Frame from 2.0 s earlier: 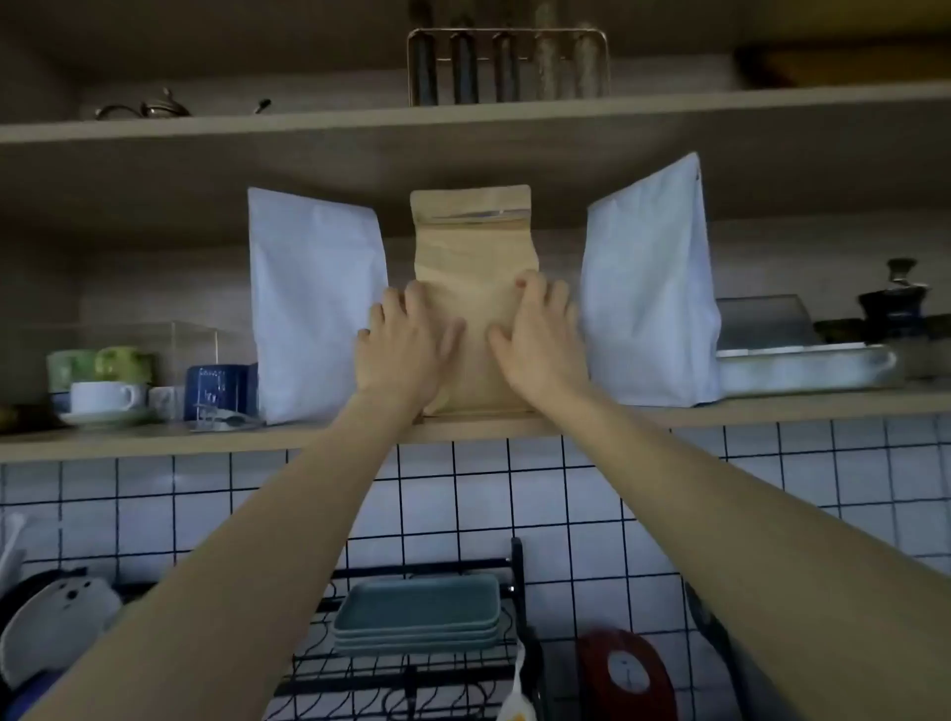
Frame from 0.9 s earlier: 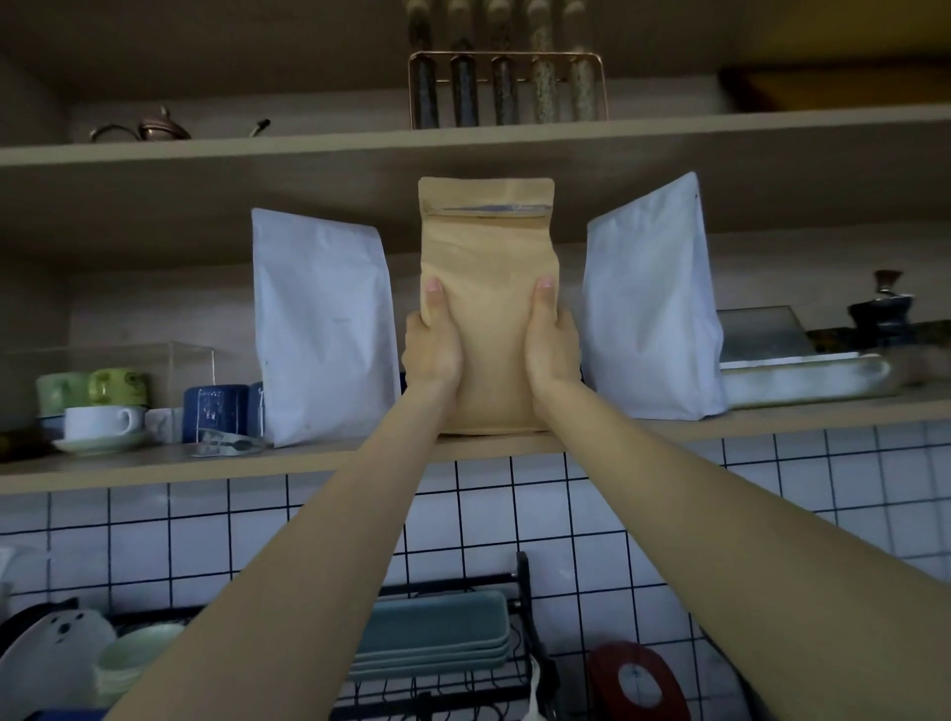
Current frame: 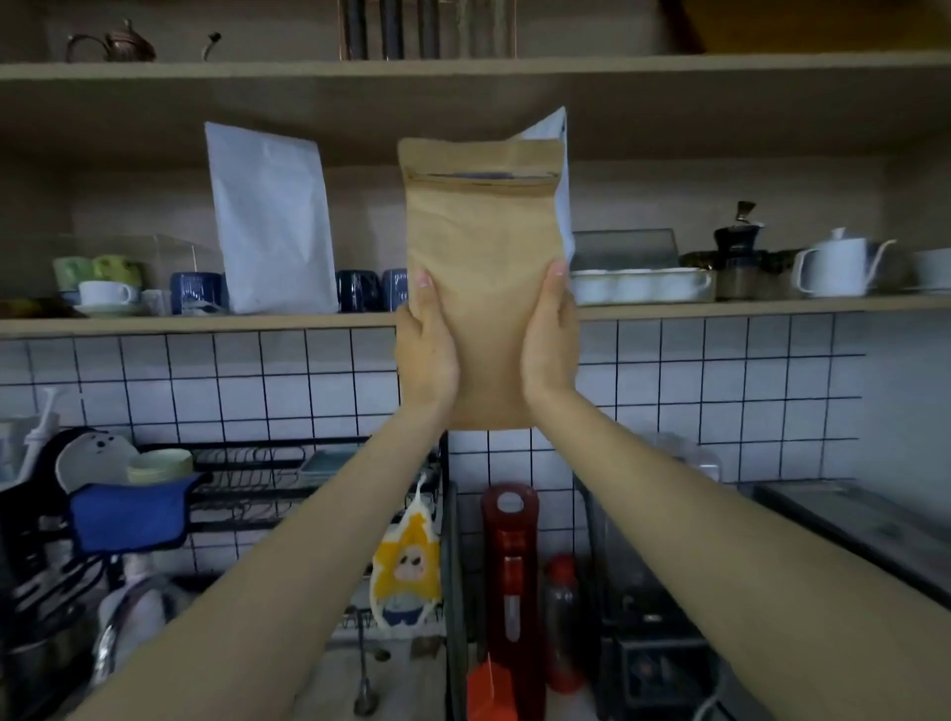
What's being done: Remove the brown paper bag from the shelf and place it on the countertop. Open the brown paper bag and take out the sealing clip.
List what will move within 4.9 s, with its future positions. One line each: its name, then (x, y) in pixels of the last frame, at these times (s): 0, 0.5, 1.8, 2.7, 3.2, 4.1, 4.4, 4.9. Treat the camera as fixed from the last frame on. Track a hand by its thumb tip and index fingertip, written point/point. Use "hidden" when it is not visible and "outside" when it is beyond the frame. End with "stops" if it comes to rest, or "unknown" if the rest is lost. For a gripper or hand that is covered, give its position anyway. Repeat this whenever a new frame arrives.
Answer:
brown paper bag: (486, 285) (555, 511) outside outside outside outside outside outside
left hand: (417, 275)/(435, 294) (578, 550)/(487, 496) outside outside outside outside outside outside
right hand: (563, 261)/(537, 269) (640, 501)/(597, 491) outside outside outside outside outside outside

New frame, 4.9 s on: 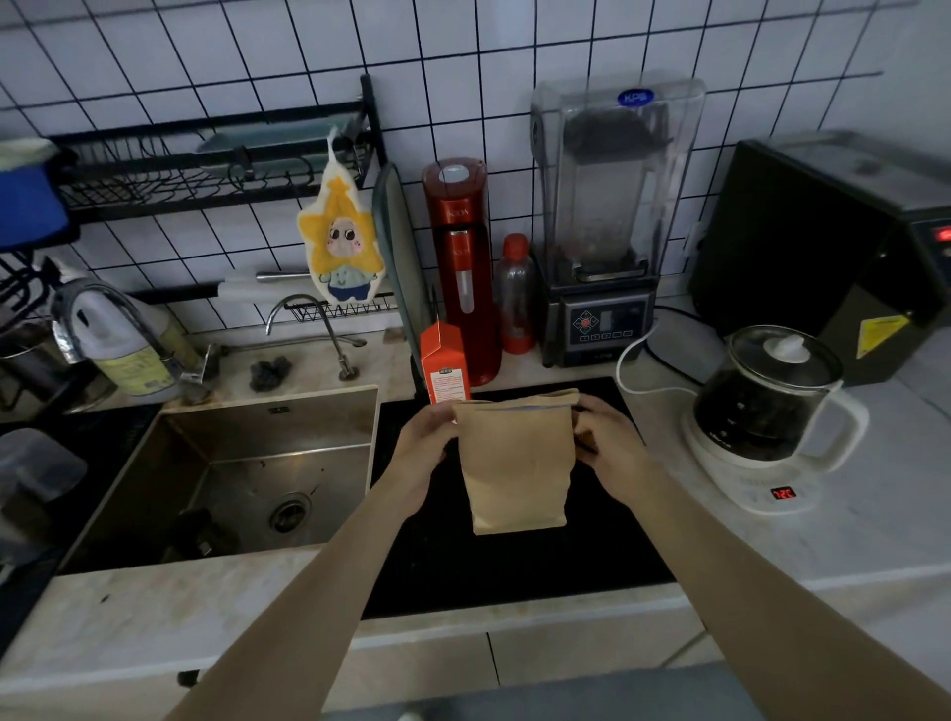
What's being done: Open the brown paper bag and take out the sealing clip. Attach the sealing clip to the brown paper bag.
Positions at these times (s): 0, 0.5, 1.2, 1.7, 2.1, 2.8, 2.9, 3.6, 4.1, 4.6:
gray sealing clip: hidden hidden outside outside outside outside outside (211, 334) (355, 519) (414, 535)
left hand: (465, 428)/(468, 409) (363, 322)/(377, 315) outside outside outside outside outside (220, 335)/(207, 311) (350, 500)/(352, 497) (418, 538)/(414, 522)
right hand: (574, 432)/(556, 402) (477, 313)/(456, 312) (20, 40)/outside outside outside outside outside (263, 351)/(262, 313) (390, 530)/(395, 495) (451, 556)/(452, 519)

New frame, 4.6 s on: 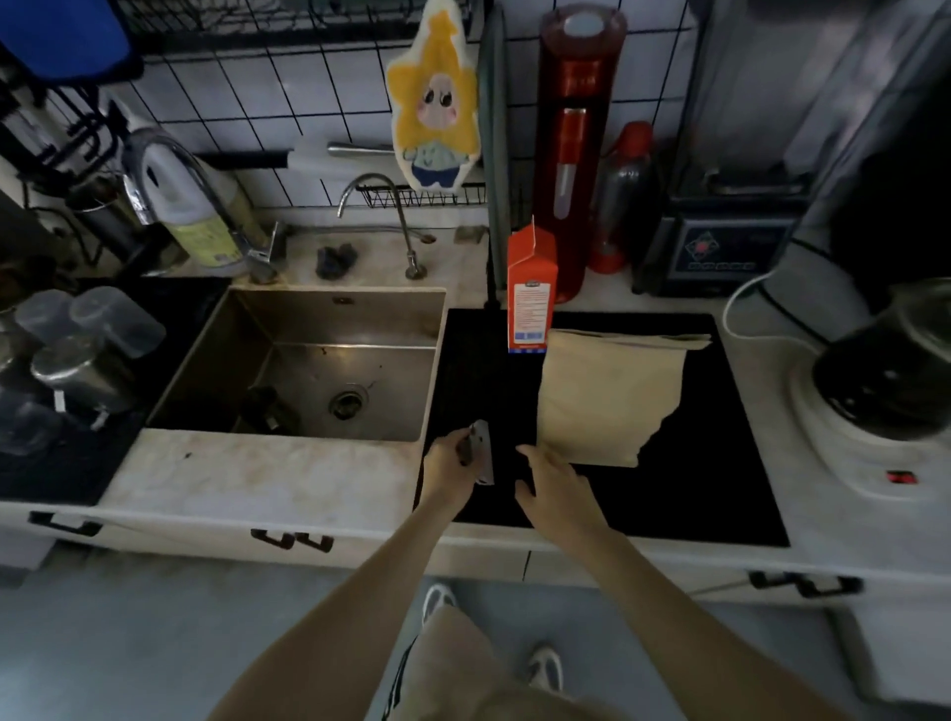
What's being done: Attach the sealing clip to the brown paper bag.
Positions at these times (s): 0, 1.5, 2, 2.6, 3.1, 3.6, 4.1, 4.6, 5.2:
gray sealing clip: (480, 452) (493, 458) (493, 458) (493, 458) (493, 458) (493, 458) (493, 458) (499, 405) (550, 287)
left hand: (481, 454)/(477, 437) (587, 366)/(576, 349) (549, 343)/(568, 341) (568, 357)/(570, 344) (574, 362)/(573, 346) (557, 344)/(565, 340) (469, 439)/(449, 431) (480, 399)/(474, 417) (512, 290)/(502, 276)
right hand: (516, 479)/(519, 443) (653, 376)/(645, 357) (652, 370)/(646, 359) (671, 375)/(649, 354) (642, 372)/(637, 360) stops

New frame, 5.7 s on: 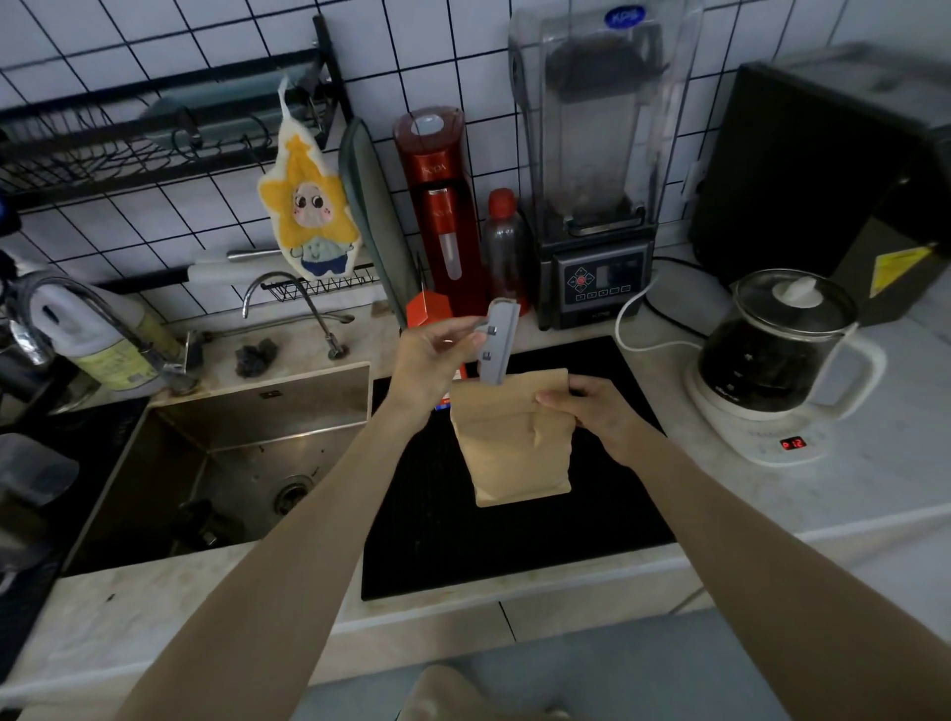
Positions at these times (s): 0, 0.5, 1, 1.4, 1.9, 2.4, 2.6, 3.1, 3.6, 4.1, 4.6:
brown paper bag: (514, 437) (515, 437) (515, 438) (515, 438) (515, 437) (514, 440) (514, 440) (514, 438) (514, 437) (516, 437) (491, 389)
gray sealing clip: (498, 340) (503, 370) (508, 380) (516, 381) (510, 377) (500, 379) (495, 379) (497, 378) (509, 377) (511, 379) (486, 318)
left hand: (478, 340)/(481, 318) (495, 355)/(500, 342) (502, 369)/(509, 358) (513, 371)/(519, 360) (509, 375)/(514, 357) (459, 407)/(460, 399) (458, 405)/(450, 405) (458, 402)/(453, 400) (488, 476)/(466, 419) (507, 482)/(475, 420) (481, 439)/(458, 388)
right hand: (537, 399)/(536, 390) (538, 398)/(535, 389) (537, 399)/(536, 389) (553, 401)/(547, 392) (553, 393)/(553, 390) (494, 366)/(494, 334) (494, 381)/(489, 363) (502, 383)/(493, 358) (593, 445)/(587, 409) (548, 478)/(548, 424) (522, 432)/(523, 387)

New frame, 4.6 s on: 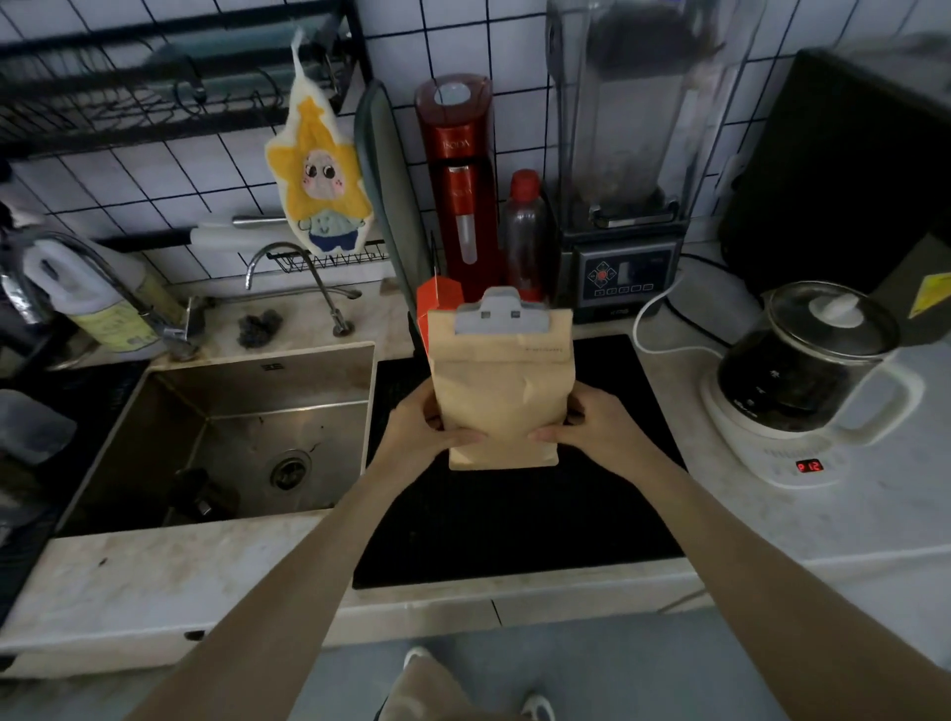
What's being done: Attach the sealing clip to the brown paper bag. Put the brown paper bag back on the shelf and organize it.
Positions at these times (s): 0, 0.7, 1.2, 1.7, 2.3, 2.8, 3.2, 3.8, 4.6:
brown paper bag: (501, 388) (329, 90) outside hidden outside outside outside outside outside
gray sealing clip: (502, 314) outside outside hidden hidden hidden hidden hidden outside
left hand: (487, 440)/(467, 384) (298, 165)/(261, 92) outside unknown
right hand: (530, 436)/(534, 388) (383, 160)/(391, 85) outside unknown

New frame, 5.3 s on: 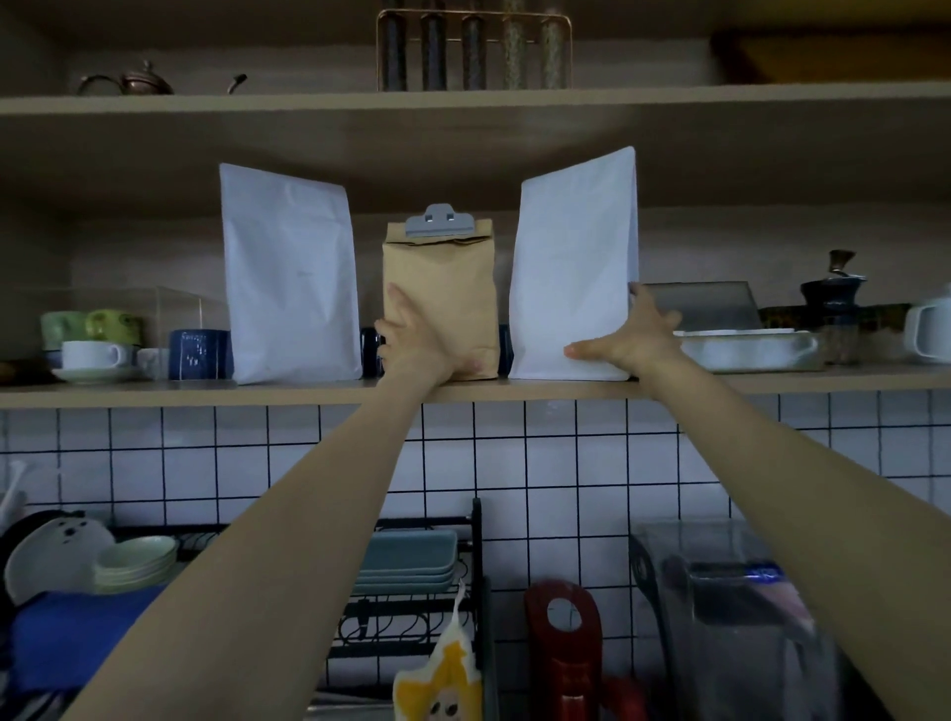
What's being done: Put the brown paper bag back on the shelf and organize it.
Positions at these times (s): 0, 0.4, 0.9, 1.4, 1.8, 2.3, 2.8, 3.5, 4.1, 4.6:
white pouch bag: (574, 271) (566, 275) (555, 279) stops
white pouch bag: (291, 277) (291, 277) (291, 277) (291, 277) (291, 277) (295, 279) (303, 279) (317, 279) stops
left hand: (483, 365)/(386, 285) (486, 365)/(386, 285) (478, 376)/(388, 285) (433, 335)/(374, 294) (282, 329)/(223, 291) (266, 284)/(241, 295) (262, 289)/(285, 310) (273, 292)/(281, 313) (332, 370)/(258, 286) (333, 377)/(259, 285)
right hand: (562, 348)/(625, 289) (577, 361)/(616, 309) (567, 374)/(627, 293) (556, 334)/(585, 273) (431, 339)/(431, 303) (416, 333)/(425, 303) (419, 332)/(422, 303) (422, 333)/(421, 304) (452, 371)/(481, 328) (437, 373)/(481, 324)

